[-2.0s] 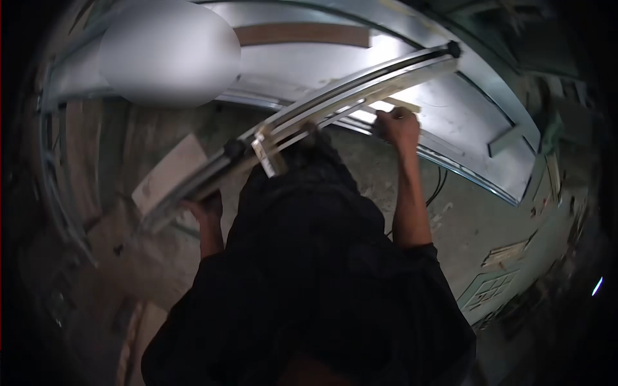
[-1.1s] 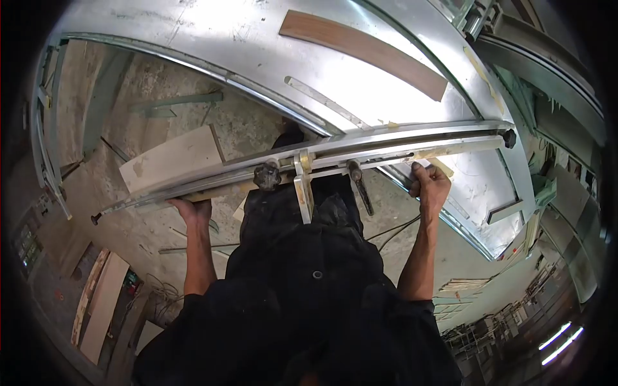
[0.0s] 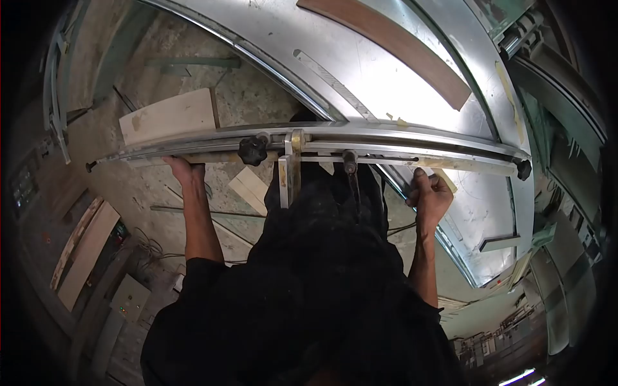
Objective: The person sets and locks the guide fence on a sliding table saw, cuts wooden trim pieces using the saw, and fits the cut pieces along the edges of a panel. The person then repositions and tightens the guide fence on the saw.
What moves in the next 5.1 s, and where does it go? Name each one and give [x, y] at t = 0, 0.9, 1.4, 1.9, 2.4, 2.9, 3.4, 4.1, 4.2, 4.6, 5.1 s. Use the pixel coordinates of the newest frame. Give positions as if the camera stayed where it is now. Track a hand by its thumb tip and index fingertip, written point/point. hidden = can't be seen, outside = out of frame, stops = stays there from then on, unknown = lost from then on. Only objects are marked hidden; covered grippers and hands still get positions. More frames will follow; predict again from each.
aluminium guide fence: [309, 142] [312, 142] [309, 142] [320, 131] [306, 142] [306, 142] [304, 141] [310, 140] [313, 141] [309, 140] [308, 142]
right hand: [421, 169]/[421, 186] [378, 181]/[364, 159] [385, 177]/[381, 156] [435, 179]/[443, 162] [437, 164]/[445, 144] [434, 163]/[443, 145] [433, 165]/[440, 146] [433, 166]/[440, 145] [433, 165]/[440, 145] [431, 162]/[439, 145] [429, 162]/[439, 145]

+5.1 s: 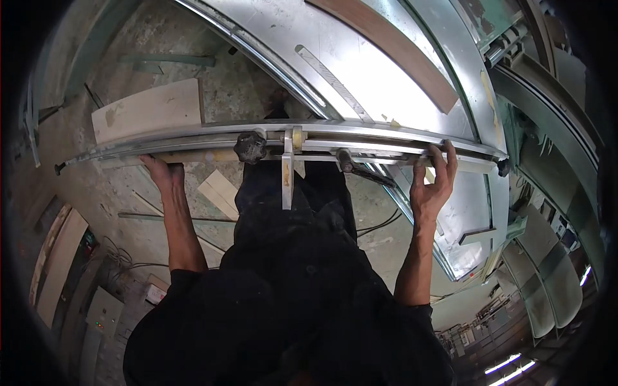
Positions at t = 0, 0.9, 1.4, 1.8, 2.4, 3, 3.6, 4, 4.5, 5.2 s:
aluminium guide fence: [304, 142] [304, 142] [305, 137] [301, 141] [305, 142] [306, 142] [306, 144] [298, 139] [309, 138] [333, 141]
left hand: [137, 149]/[150, 134] [138, 152]/[149, 137] [137, 151]/[148, 134] [139, 150]/[150, 134] [140, 153]/[150, 136] [140, 153]/[150, 136] [142, 153]/[156, 138] [143, 152]/[162, 140] [142, 152]/[157, 139] [135, 148]/[152, 133]
right hand: [422, 162]/[432, 146] [422, 169]/[429, 151] [311, 191]/[315, 177] [312, 164]/[323, 147] [408, 150]/[406, 142] [329, 161]/[323, 142] [316, 195]/[310, 172] [360, 131]/[356, 118] [364, 171]/[381, 164] [492, 165]/[505, 158]

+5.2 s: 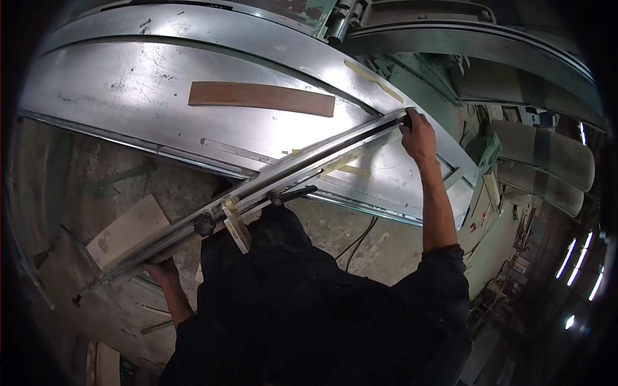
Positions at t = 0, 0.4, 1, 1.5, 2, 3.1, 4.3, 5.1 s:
aluminium guide fence: [256, 191] [254, 189] [254, 192] [251, 192] [250, 192] [241, 184] [231, 178] [224, 174]
left hand: [133, 259]/[140, 244] [137, 267]/[144, 249] [136, 257]/[142, 247] [136, 259]/[143, 248] [138, 258]/[144, 248] [259, 234]/[261, 231] [360, 196]/[355, 194] [374, 204]/[367, 195]
right hand: [400, 126]/[408, 112] [401, 127]/[408, 114] [400, 123]/[408, 125] [401, 117]/[406, 117] [401, 118]/[404, 114] [397, 117]/[401, 107] [400, 117]/[397, 103] [392, 105]/[398, 97]

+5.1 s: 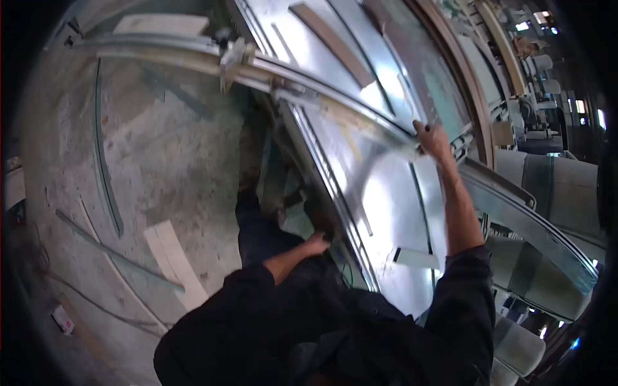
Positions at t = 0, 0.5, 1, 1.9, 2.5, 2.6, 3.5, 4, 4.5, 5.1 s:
aluminium guide fence: [261, 69] [351, 117] [344, 109] [266, 72] [272, 77] [278, 77] [278, 85] [284, 88] [281, 89] [289, 86]
brown wooden trim piece: [335, 42] [335, 42] [335, 42] [335, 42] [335, 42] [335, 42] [337, 58] [354, 73] [357, 73] [363, 76]
left hand: [331, 242]/[331, 230] [319, 217]/[316, 213] [322, 217]/[322, 207] [327, 247]/[326, 228] [316, 48]/[319, 41] [309, 40]/[318, 28] [310, 54]/[323, 40] [324, 75]/[340, 60] [327, 76]/[342, 62] [323, 72]/[337, 62]
right hand: [415, 126]/[423, 131] [412, 130]/[423, 139] [415, 129]/[424, 145] [415, 132]/[425, 130] [419, 135]/[425, 132] [419, 133]/[425, 134] [415, 126]/[422, 130] [414, 135]/[422, 126] [414, 136]/[422, 130] [414, 130]/[424, 132]

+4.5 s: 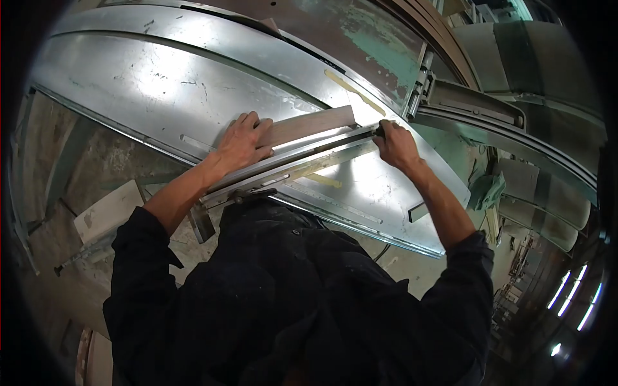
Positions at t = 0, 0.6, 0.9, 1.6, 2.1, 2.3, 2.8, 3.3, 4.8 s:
aluminium guide fence: [241, 181] [242, 179] [242, 178] [276, 165] [278, 168] stops
brown wooden trim piece: [292, 128] [292, 131] [301, 126] [319, 131] stops
strip of yellow masking tape: [355, 92] [355, 92] [355, 92] [355, 92] [355, 92] [355, 92] [364, 95] [367, 98] [483, 141]
left hand: [269, 152]/[270, 123] [263, 153]/[266, 129] [276, 148]/[279, 126] [359, 95]/[358, 93] [350, 94]/[348, 85] [331, 83]/[324, 68] [332, 79]/[329, 76] [333, 76]/[331, 74] [487, 135]/[474, 140]
right hand: [377, 139]/[382, 123] [374, 136]/[384, 126] [379, 145]/[384, 124] [378, 141]/[385, 123] [382, 146]/[391, 131] [393, 175]/[398, 170] [397, 181]/[402, 178] [401, 182]/[405, 180] [435, 173]/[455, 170]

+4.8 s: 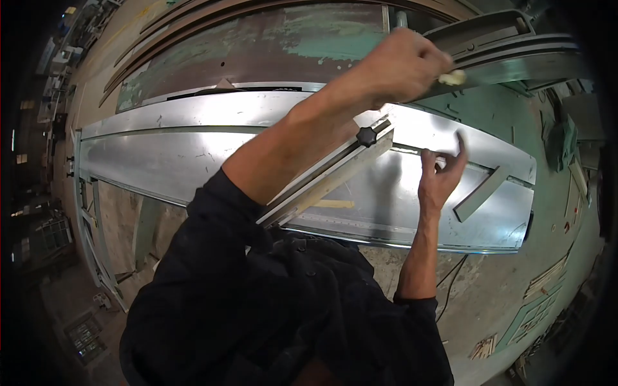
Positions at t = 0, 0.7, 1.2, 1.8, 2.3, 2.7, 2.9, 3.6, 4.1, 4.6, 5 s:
aluminium guide fence: [290, 200] [290, 200] [290, 200] [290, 200] [283, 202] [273, 212] [265, 212] [242, 210] [228, 208] [216, 206] [212, 205]
brown wooden trim piece: [323, 152] [322, 152] [347, 134] [350, 127] [347, 128] [346, 129] [340, 130] [309, 127] [290, 127] [273, 128] [268, 128]
strip of yellow masking tape: [452, 77] [416, 247] hidden hidden hidden hidden hidden hidden hidden hidden hidden
metal sliding saw table: [270, 154] [270, 154] [270, 154] [270, 154] [308, 159] [309, 159] [306, 160] [282, 157] [263, 155] [254, 156] [250, 155]
left hand: [440, 67]/[429, 85] [285, 165]/[282, 162] [309, 145]/[307, 143] [346, 171]/[330, 127] [344, 167]/[330, 131] [342, 168]/[328, 130] [336, 166]/[321, 129] [298, 160]/[283, 127] unknown
right hand: [428, 153]/[456, 137] [416, 246]/[417, 246] [410, 217]/[410, 216] [404, 197]/[408, 200] [403, 198]/[406, 201] [402, 197]/[404, 200] [405, 201]/[406, 201] [463, 210]/[457, 218] [443, 184]/[459, 189] [426, 183]/[442, 186] [419, 183]/[436, 185]

